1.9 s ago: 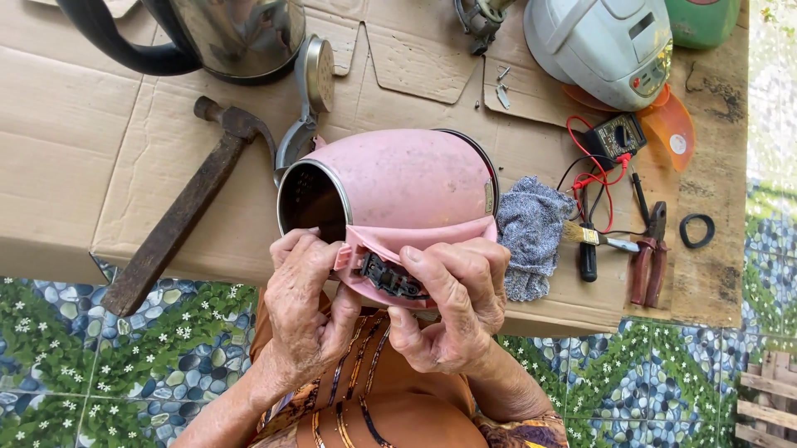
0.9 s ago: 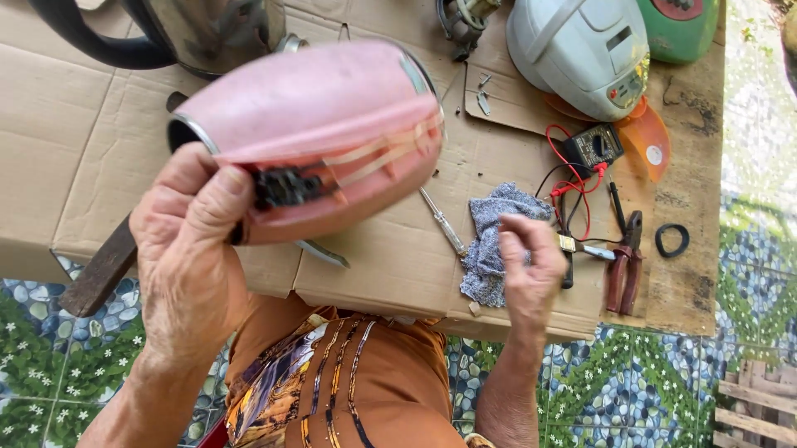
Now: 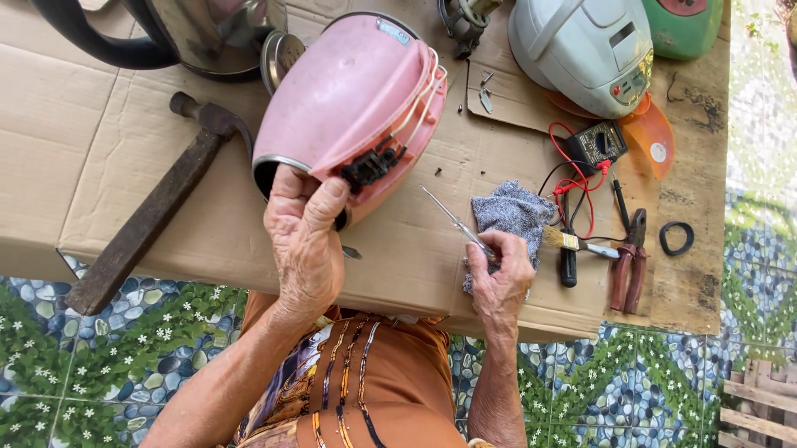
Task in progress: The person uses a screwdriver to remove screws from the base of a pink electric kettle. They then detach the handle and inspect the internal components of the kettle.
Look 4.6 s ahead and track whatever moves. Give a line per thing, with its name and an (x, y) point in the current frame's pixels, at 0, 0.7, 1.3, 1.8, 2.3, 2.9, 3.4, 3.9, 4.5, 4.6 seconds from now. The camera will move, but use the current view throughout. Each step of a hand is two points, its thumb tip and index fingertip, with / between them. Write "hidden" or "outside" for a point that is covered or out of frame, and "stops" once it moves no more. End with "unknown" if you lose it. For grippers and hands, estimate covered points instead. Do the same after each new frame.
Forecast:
pink electric kettle: (349, 115) (358, 121) (352, 129) (351, 129) (346, 125) (340, 127) stops
clear-handled screwdriver: (468, 233) (536, 277) (478, 246) (461, 256) (451, 242) (436, 238) (427, 216) (424, 210) stops
left hand: (344, 167)/(328, 154) (357, 215)/(349, 186) (347, 221)/(343, 193) (346, 222)/(342, 195) (352, 236)/(334, 196) (339, 237)/(324, 196) (333, 237)/(318, 195) (327, 233)/(317, 200) (342, 235)/(329, 206) (338, 230)/(327, 207)
right hand: (471, 243)/(480, 238) (597, 292)/(591, 267) (521, 259)/(542, 242) (483, 270)/(520, 257) (469, 248)/(509, 237) (450, 236)/(490, 226) (434, 202)/(474, 189) (417, 215)/(462, 187) (436, 212)/(461, 168) (450, 212)/(461, 180)

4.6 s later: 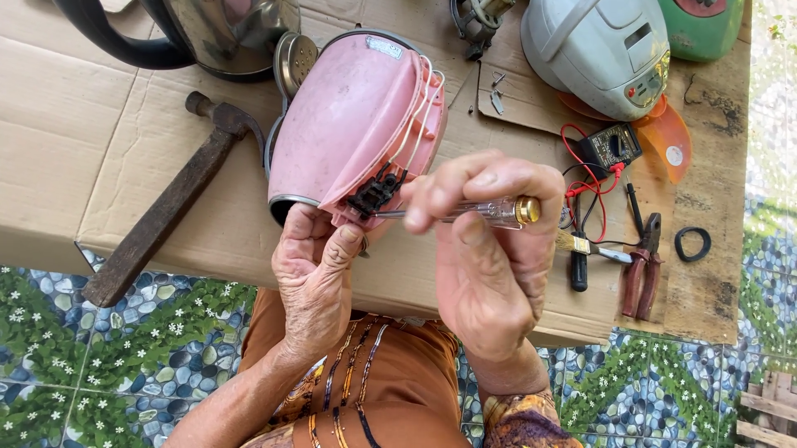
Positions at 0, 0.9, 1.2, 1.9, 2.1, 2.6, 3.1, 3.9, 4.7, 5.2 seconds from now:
pink electric kettle: (355, 129) (356, 130) (356, 129) (352, 131) (353, 128) (374, 136) (376, 138) (381, 137) (384, 142) (383, 145)
clear-handled screwdriver: (451, 213) (437, 211) (414, 211) (425, 218) (420, 218) (460, 236) (456, 238) (461, 231) (465, 241) (463, 241)
left hand: (352, 233)/(342, 210) (358, 239)/(351, 221) (350, 240)/(344, 217) (347, 239)/(338, 216) (346, 236)/(337, 214) (364, 234)/(363, 206) (381, 242)/(365, 193) (377, 225)/(376, 202) (372, 223)/(376, 179) (370, 222)/(375, 192)
right hand: (470, 218)/(482, 188) (526, 160)/(532, 160) (478, 170)/(488, 165) (515, 155)/(521, 143) (488, 212)/(453, 195) (487, 201)/(476, 199) (489, 223)/(499, 222) (450, 232)/(497, 236) (459, 242)/(458, 281) (483, 240)/(484, 229)

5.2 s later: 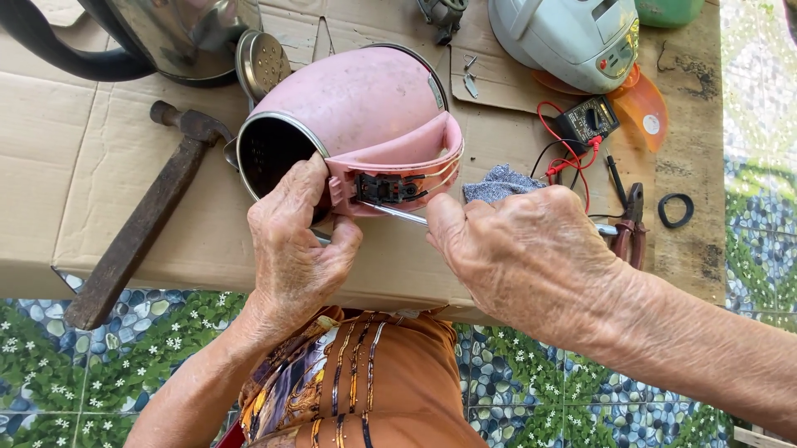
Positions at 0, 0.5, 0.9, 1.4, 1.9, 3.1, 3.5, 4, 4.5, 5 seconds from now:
clear-handled screwdriver: (438, 224) (430, 220) (438, 233) (430, 210) (446, 226) (426, 208) (440, 222) (423, 210) (441, 228) (424, 215)
left hand: (342, 213)/(342, 181) (340, 213)/(334, 157) (353, 224)/(349, 159) (343, 207)/(342, 172) (351, 217)/(345, 155) (335, 204)/(330, 155) (347, 210)/(340, 162) (333, 211)/(324, 153) (347, 200)/(342, 158) (339, 202)/(337, 168)
right hand: (459, 222)/(458, 210) (452, 185)/(463, 187) (429, 232)/(446, 272) (440, 190)/(446, 178) (438, 226)/(466, 248) (449, 172)/(443, 162) (436, 222)/(459, 255) (442, 184)/(436, 173) (438, 236)/(441, 257) (436, 198)/(425, 185)

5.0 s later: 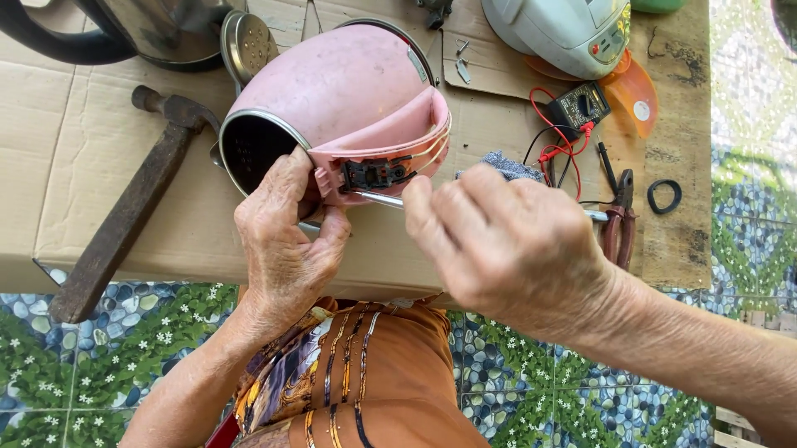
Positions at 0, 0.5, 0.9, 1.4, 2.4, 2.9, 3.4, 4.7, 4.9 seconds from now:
pink electric kettle: (334, 115) (336, 115) (336, 114) (341, 114) (347, 111) stops
clear-handled screwdriver: (421, 207) (433, 211) (422, 209) (435, 212) (451, 208) (451, 207) (447, 206) (463, 203) (457, 193)
left hand: (333, 195)/(330, 159) (335, 190)/(332, 161) (330, 189)/(332, 170) (341, 191)/(339, 162) (353, 192)/(352, 156) (360, 185)/(358, 152) (350, 195)/(351, 148) (362, 183)/(359, 151) (360, 178)/(356, 155)
right hand: (433, 189)/(421, 176) (442, 218)/(434, 210) (437, 203)/(421, 174) (436, 213)/(457, 216) (445, 213)/(457, 181) (467, 178)/(454, 177) (463, 179)/(449, 176) (447, 208)/(483, 208) (452, 188)/(481, 193)

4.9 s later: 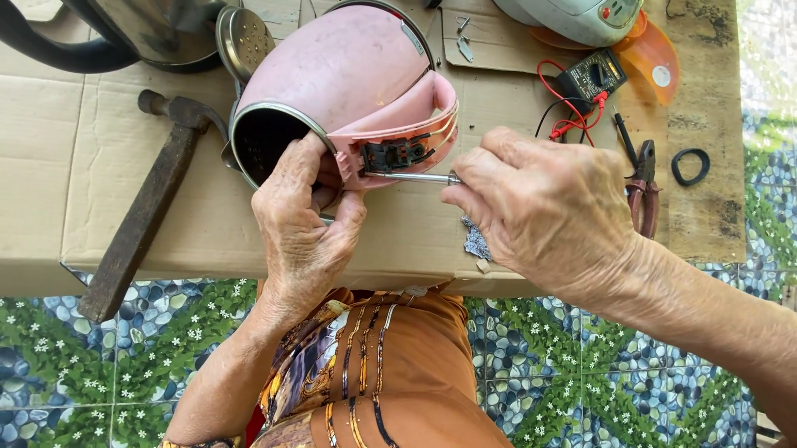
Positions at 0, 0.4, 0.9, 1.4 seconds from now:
right hand: (450, 176)/(480, 180) (449, 182)/(475, 178) (453, 197)/(468, 173) (452, 180)/(467, 166)

